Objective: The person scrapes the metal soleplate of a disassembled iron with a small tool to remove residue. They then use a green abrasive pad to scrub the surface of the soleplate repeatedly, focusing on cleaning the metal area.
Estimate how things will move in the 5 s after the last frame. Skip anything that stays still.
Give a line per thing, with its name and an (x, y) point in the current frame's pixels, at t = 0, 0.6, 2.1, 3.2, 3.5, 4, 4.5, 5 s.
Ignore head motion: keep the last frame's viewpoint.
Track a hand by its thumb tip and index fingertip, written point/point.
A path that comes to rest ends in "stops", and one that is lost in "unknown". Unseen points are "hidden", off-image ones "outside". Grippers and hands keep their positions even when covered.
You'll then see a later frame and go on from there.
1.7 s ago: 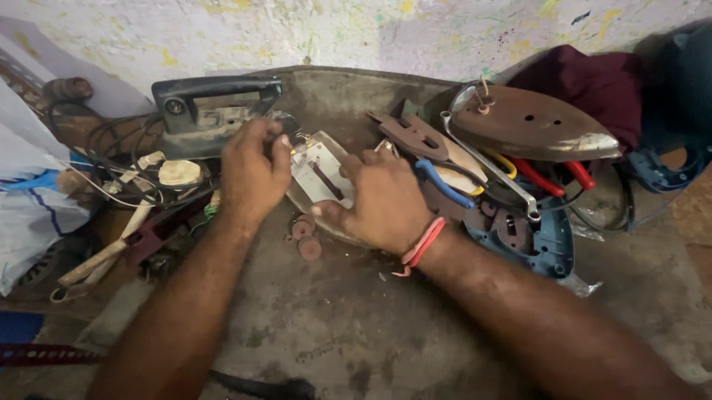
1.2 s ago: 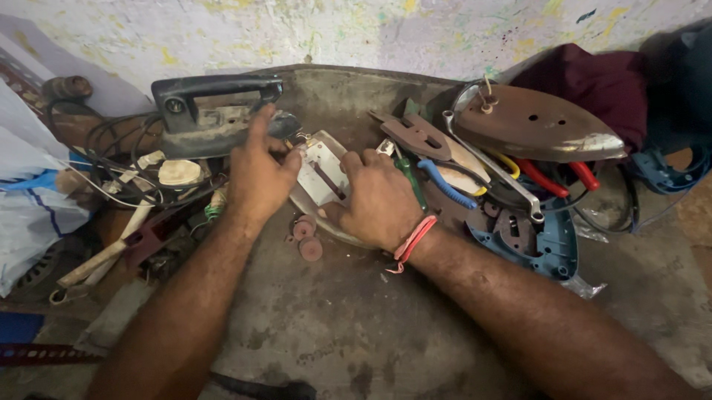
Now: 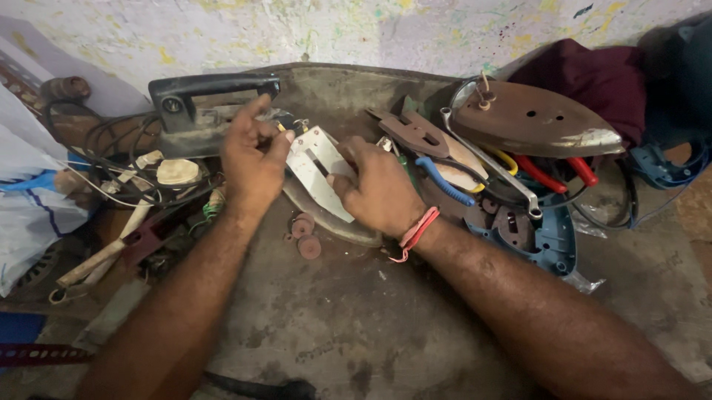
white slotted heating element: (320, 170) (321, 184) (410, 122) (404, 131) (402, 131) (403, 131) (408, 140) (429, 162)
rusty metal iron soleplate: (328, 216) (328, 216) (328, 216) (328, 216) (328, 216) (328, 216) (339, 188) (342, 174)
small translucent mica piece: hidden hidden (306, 150) (304, 149) (277, 134) (264, 207) hidden hidden
left hand: (288, 135)/(268, 100) (289, 132)/(273, 98) (304, 160)/(291, 133) (303, 165)/(290, 135) (267, 146)/(260, 140) (262, 222)/(257, 202) (322, 164)/(309, 159) (326, 155)/(318, 149)
right hand: (334, 180)/(341, 153) (338, 176)/(335, 146) (409, 124)/(428, 116) (396, 136)/(414, 118) (395, 134)/(414, 121) (392, 135)/(411, 121) (388, 144)/(405, 130) (319, 273)/(310, 251)

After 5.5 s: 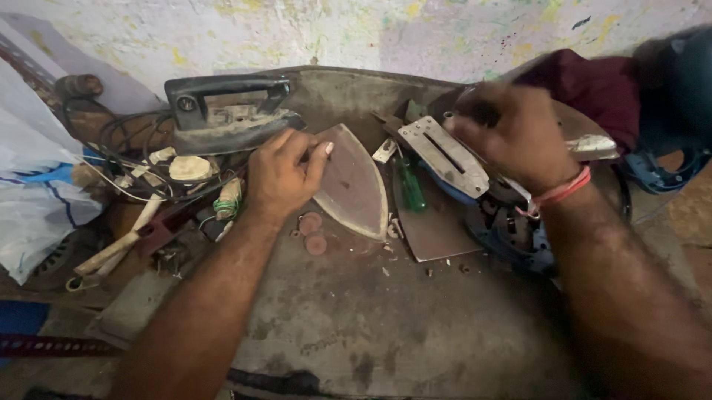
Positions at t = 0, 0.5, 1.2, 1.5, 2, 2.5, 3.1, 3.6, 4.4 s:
rusty metal iron soleplate: (347, 181) (344, 183) (340, 184) (336, 183) (336, 181) (338, 185) (337, 196) (340, 186) (338, 186)
green abrasive pad: (415, 110) (415, 110) (405, 102) (402, 100) (398, 96) (366, 97) (336, 148) (363, 136) (357, 176)
left hand: (327, 145)/(314, 146) (322, 146)/(310, 149) (315, 145)/(305, 146) (310, 144)/(300, 149) (309, 144)/(297, 148) (314, 143)/(300, 131) (325, 157)/(325, 143) (312, 146)/(307, 124) (331, 155)/(312, 121)
right hand: (447, 124)/(452, 108) (422, 209)/(418, 193) (411, 103)/(405, 98) (404, 117)/(394, 112) (412, 92)/(418, 84) (413, 107)/(398, 97) (349, 199)/(345, 160) (378, 166)/(361, 150) (374, 220)/(352, 187)

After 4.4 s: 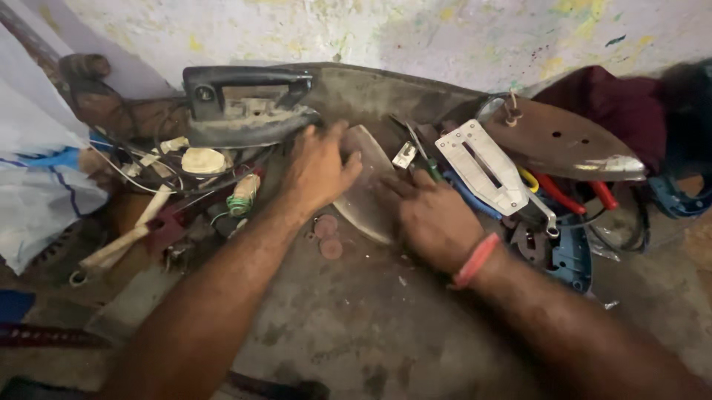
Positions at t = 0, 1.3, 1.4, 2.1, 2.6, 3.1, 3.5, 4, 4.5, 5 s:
rusty metal iron soleplate: (364, 189) (352, 203) stops
green abrasive pad: (389, 180) (363, 153) (368, 168) (368, 192) (373, 202) (380, 212) (370, 176) (371, 149) (371, 142) (373, 140)
left hand: (357, 157)/(340, 122) (350, 162)/(348, 129) (351, 160)/(347, 120) (345, 141)/(343, 119) stops
right hand: (400, 225)/(380, 191) (386, 192)/(373, 181) (388, 204)/(386, 200) (386, 232)/(363, 199) (387, 241)/(368, 208) (391, 253)/(371, 220) (387, 200)/(392, 206) (381, 187)/(384, 190) (377, 172)/(382, 177) (379, 168)/(382, 173)

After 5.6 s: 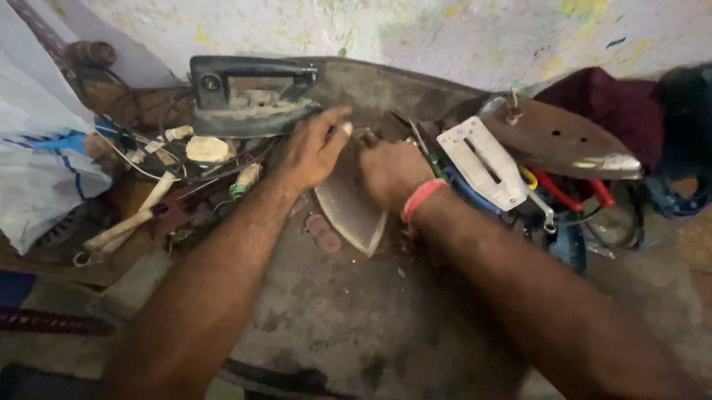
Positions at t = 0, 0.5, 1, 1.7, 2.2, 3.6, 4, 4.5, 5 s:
green abrasive pad: (366, 140) (367, 131) (365, 138) (366, 152) (363, 132) (383, 200) (374, 170) (372, 137) (371, 131)
right hand: (366, 173)/(375, 175) (368, 157)/(373, 163) (374, 177)/(377, 179) (374, 182)/(378, 185) (366, 172)/(371, 170) (390, 234)/(387, 217) (380, 209)/(384, 210) (371, 171)/(378, 178) (374, 163)/(376, 166)

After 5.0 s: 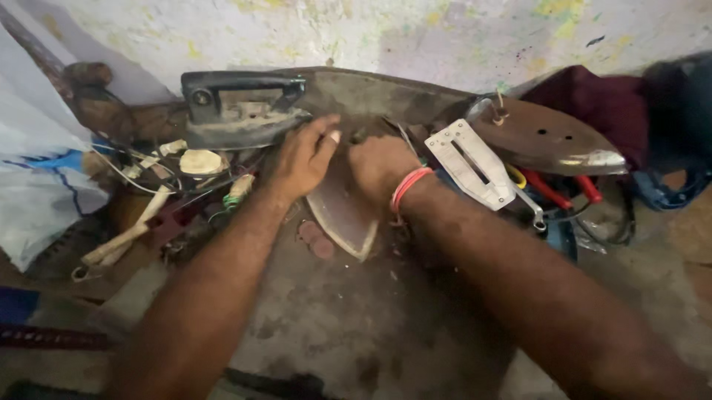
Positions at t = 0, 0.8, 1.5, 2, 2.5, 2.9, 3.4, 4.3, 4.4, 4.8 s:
green abrasive pad: (359, 136) (375, 192) (369, 171) (374, 189) (378, 195) (366, 156) (363, 143) (368, 183) (362, 153) (376, 203)
right hand: (363, 167)/(366, 169) (377, 231)/(373, 201) (370, 202)/(374, 201) (376, 218)/(379, 206) (385, 228)/(378, 204) (368, 195)/(376, 194) (369, 172)/(369, 173) (375, 222)/(383, 224) (366, 177)/(370, 180) (383, 238)/(378, 225)

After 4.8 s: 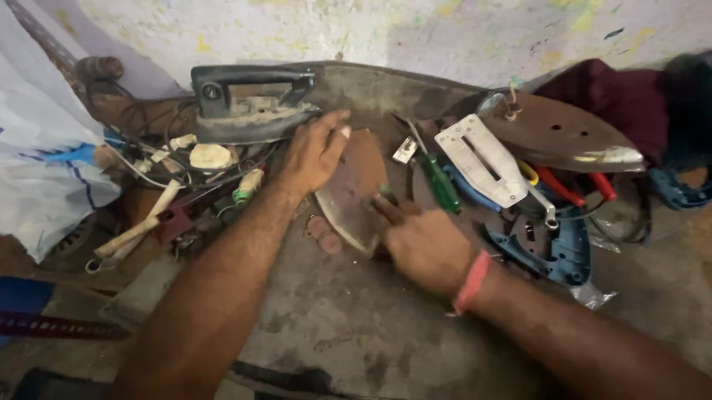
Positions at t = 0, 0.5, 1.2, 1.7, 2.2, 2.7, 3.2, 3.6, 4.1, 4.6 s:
green abrasive pad: (384, 199) (381, 202) (391, 111) (359, 141) (320, 159) (321, 155) (332, 152) (330, 168) (330, 140) (333, 133)
left hand: (345, 131)/(346, 113) (342, 128)/(344, 110) (347, 130)/(338, 90) (344, 140)/(346, 124) (327, 166)/(325, 158) (344, 198)/(320, 158) (338, 183)/(334, 147) (334, 214)/(338, 182) (332, 165)/(334, 151) (346, 163)/(333, 150)
right hand: (390, 234)/(384, 221) (390, 239)/(377, 215) (409, 146)/(401, 120) (376, 174)/(366, 130) (386, 162)/(379, 149) (382, 178)/(368, 158) (381, 178)/(366, 164) stops

